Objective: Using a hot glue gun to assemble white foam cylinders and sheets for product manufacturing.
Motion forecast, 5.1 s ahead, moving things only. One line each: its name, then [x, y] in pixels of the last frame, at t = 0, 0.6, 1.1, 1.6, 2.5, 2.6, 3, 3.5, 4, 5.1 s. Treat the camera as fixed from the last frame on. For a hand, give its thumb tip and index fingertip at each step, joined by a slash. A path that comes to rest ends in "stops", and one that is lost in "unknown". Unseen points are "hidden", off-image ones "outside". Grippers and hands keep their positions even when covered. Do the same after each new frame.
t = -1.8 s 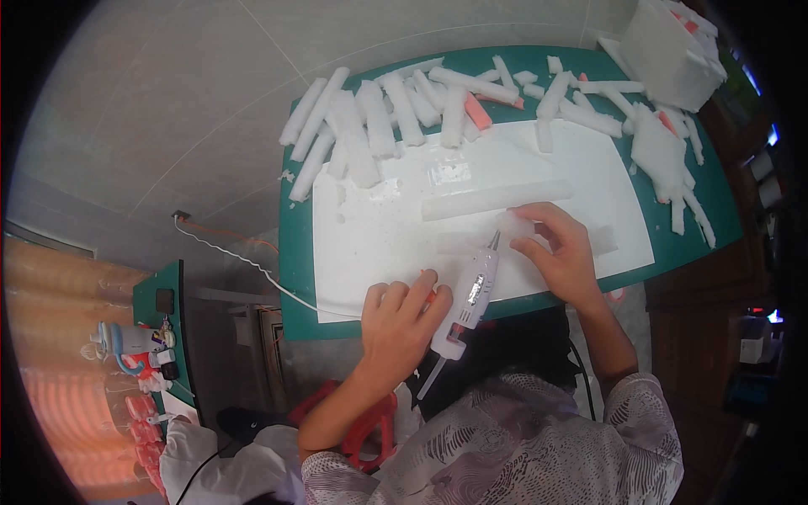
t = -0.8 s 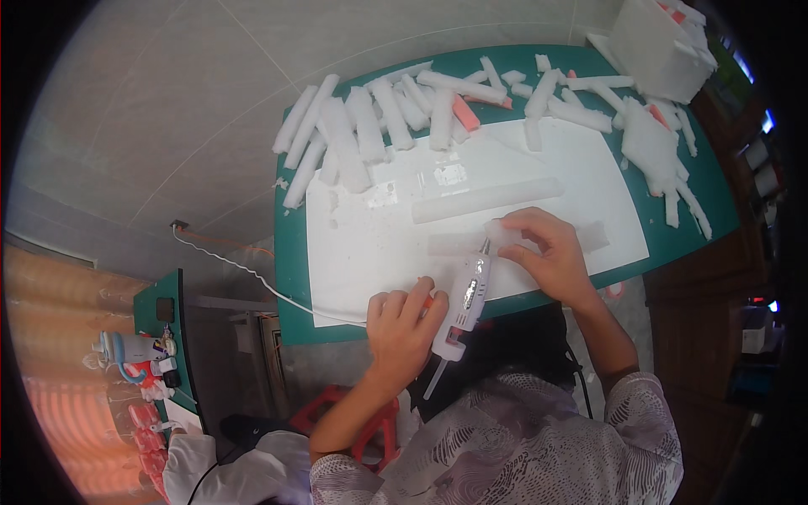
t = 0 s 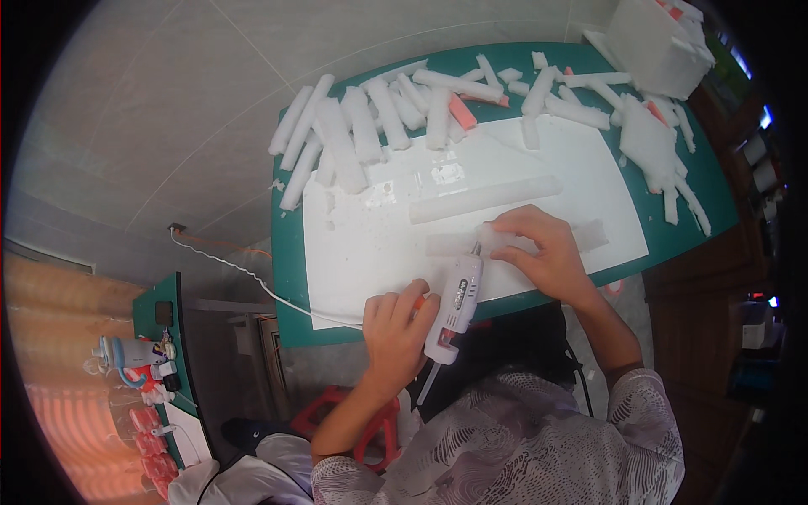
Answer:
small white foam block: [496, 239] [494, 242] [491, 242] [495, 245] [500, 255] [500, 255] [503, 261] [503, 258] [506, 246] [506, 241]
left hand: [438, 322]/[433, 299] [435, 322]/[430, 300] [436, 328]/[433, 303] [441, 332]/[433, 309] [425, 325]/[427, 306] [425, 326]/[427, 307] [421, 323]/[425, 312] [419, 322]/[424, 315] [431, 329]/[434, 311] [436, 323]/[438, 309]
right hand: [501, 255]/[497, 228] [497, 260]/[494, 232] [495, 255]/[492, 230] [497, 262]/[496, 233] [504, 258]/[489, 254] [504, 259]/[489, 255] [504, 267]/[492, 259] [504, 270]/[492, 250] [507, 264]/[503, 232] [507, 259]/[507, 230]

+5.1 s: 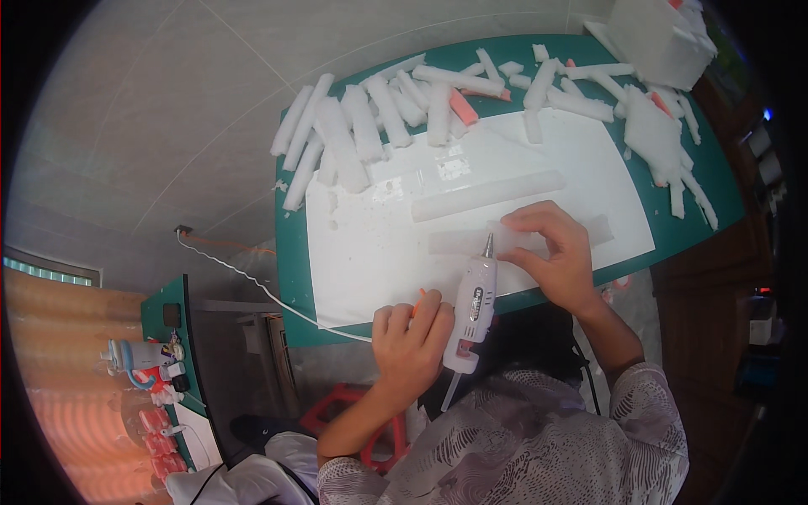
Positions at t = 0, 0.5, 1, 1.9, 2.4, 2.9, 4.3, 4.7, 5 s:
small white foam block: [509, 239] [510, 241] [509, 242] [504, 236] [506, 235] [506, 237] [505, 258] [507, 261] [512, 265]
right hand: [511, 256]/[509, 227] [508, 258]/[509, 233] [512, 258]/[513, 235] [508, 254]/[509, 232] [507, 252]/[512, 228] [505, 254]/[511, 231] [504, 272]/[506, 247] [512, 269]/[502, 250] [519, 261]/[498, 254]

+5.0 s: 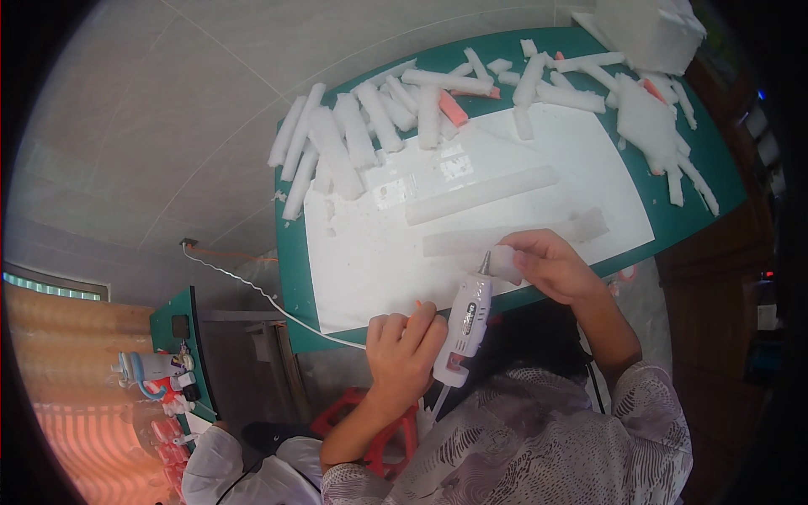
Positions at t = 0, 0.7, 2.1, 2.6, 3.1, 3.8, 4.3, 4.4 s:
white hot glue gun: [466, 328] [467, 330] [383, 263] stops
small white foam block: [506, 263] [510, 263] [446, 240] [442, 240] [448, 250] [443, 255] stops
left hand: [433, 328]/[435, 321] [440, 340]/[438, 321] [364, 298]/[362, 266] stops
right hand: [513, 258]/[492, 253] [518, 251]/[496, 254] [455, 250]/[439, 227] [454, 252]/[434, 228] [460, 263]/[442, 239] [456, 265]/[440, 245] [461, 266]/[445, 254] [461, 267]/[446, 255]

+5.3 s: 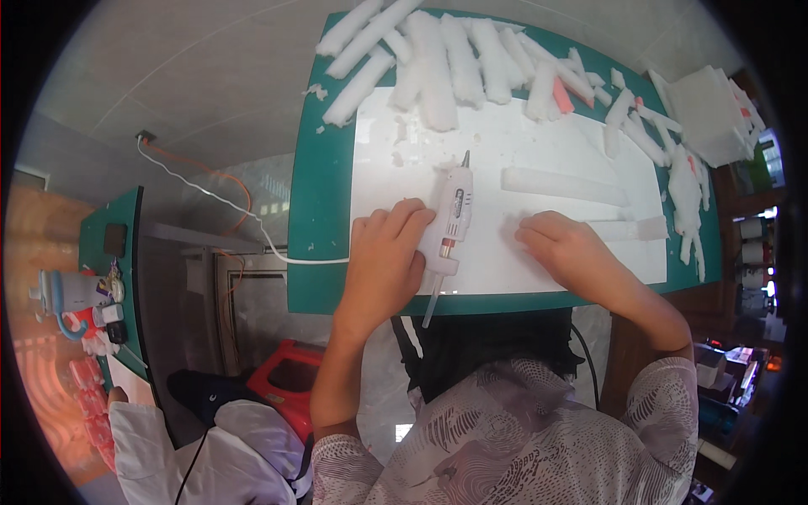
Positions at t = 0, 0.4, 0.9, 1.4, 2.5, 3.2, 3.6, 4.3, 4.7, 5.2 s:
white hot glue gun: [451, 221] [440, 215] [437, 206] [457, 202] stops
small white foam block: [518, 231] [519, 227] [521, 231] [520, 241] [492, 257] [510, 229] [511, 223] [553, 208] [512, 262] [493, 273]
white foam strip with end block: [603, 230] [627, 236] [642, 234] [672, 227] [621, 244] [599, 249] [595, 247] [618, 238] [598, 264] [582, 264]
long white foam strip: [567, 187] [567, 187] [567, 187] [567, 187] [567, 187] [567, 187] [567, 187] [567, 187] [567, 187] [597, 191]
left hand: [411, 254]/[431, 217] [403, 253]/[422, 216] [399, 250]/[412, 208] [515, 264]/[515, 205] [499, 280]/[487, 235] [489, 265]/[488, 260] [499, 260]/[499, 260] [353, 252]/[345, 251] [495, 173]/[498, 151] [567, 198]/[590, 179]
right hand: [535, 253]/[524, 237] [534, 252]/[522, 233] [535, 253]/[519, 215] [570, 250]/[564, 210] [618, 248]/[629, 218] [634, 259]/[633, 231] [634, 259]/[633, 230] [651, 258]/[653, 235] [631, 268]/[636, 241] [608, 264]/[615, 239]

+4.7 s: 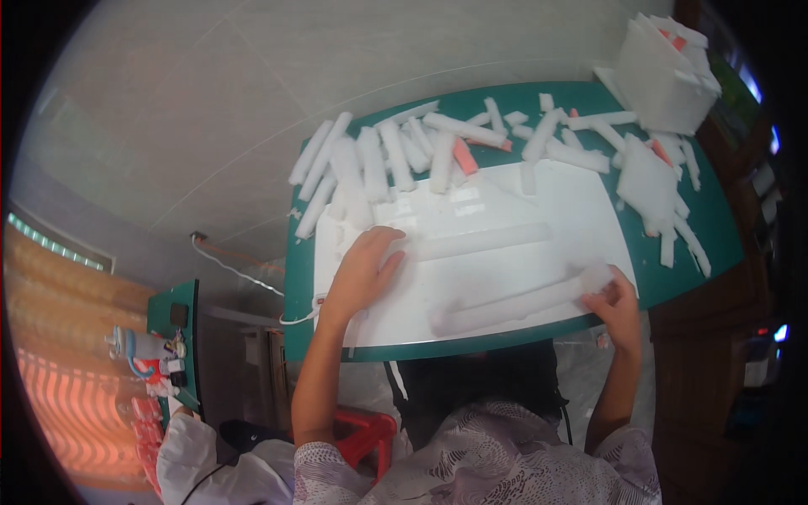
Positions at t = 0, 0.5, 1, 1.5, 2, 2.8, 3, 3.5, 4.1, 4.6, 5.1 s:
small white foam block: [441, 318] [418, 329] hidden hidden hidden hidden hidden hidden [403, 296] stops
white foam strip with end block: [524, 304] [493, 309] [524, 301] [538, 308] [491, 316] stops
long white foam strip: [477, 241] [510, 235] [536, 284] [530, 285] [485, 297] [490, 305] [490, 306] [487, 306] [480, 269] [495, 237] [553, 217]
left hand: [397, 253]/[397, 236] [481, 252]/[505, 225] [497, 311]/[545, 279] [492, 318]/[539, 289] [375, 296]/[386, 267] [417, 343]/[411, 319] [416, 344]/[410, 319] [416, 341]/[407, 320] [396, 300]/[393, 273] [406, 303]/[391, 266] [334, 309]/[335, 283]
right hand: [584, 297]/[593, 265] [552, 300]/[560, 272] [547, 300]/[555, 275] [557, 312]/[556, 267] [570, 291]/[560, 271] [579, 291]/[566, 274] [578, 290]/[566, 273] [575, 292]/[563, 273] [565, 268]/[552, 247] [580, 247]/[575, 223] [615, 253]/[623, 227]

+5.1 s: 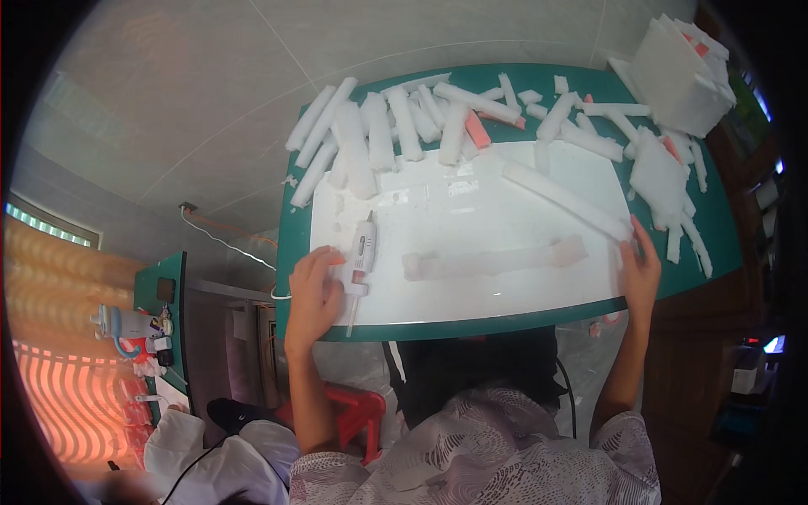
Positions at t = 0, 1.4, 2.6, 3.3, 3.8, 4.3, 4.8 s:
white hot glue gun: [360, 258] [359, 314] [360, 324] [340, 282] [340, 326] [421, 323] [469, 319]
small white foam block: [412, 266] [412, 266] [412, 266] [412, 266] [407, 266] [382, 268] [380, 271]
white foam strip with end block: [495, 261] [495, 261] [495, 261] [495, 261] [481, 263] [458, 270] [443, 276]
left hand: [332, 282]/[335, 254] [352, 341]/[355, 313] [349, 350]/[348, 330] [334, 301]/[325, 284] [340, 345]/[327, 318] [408, 346]/[402, 313] [410, 335]/[447, 307]
right hand: [625, 243]/[634, 218] [485, 282]/[471, 272] unknown

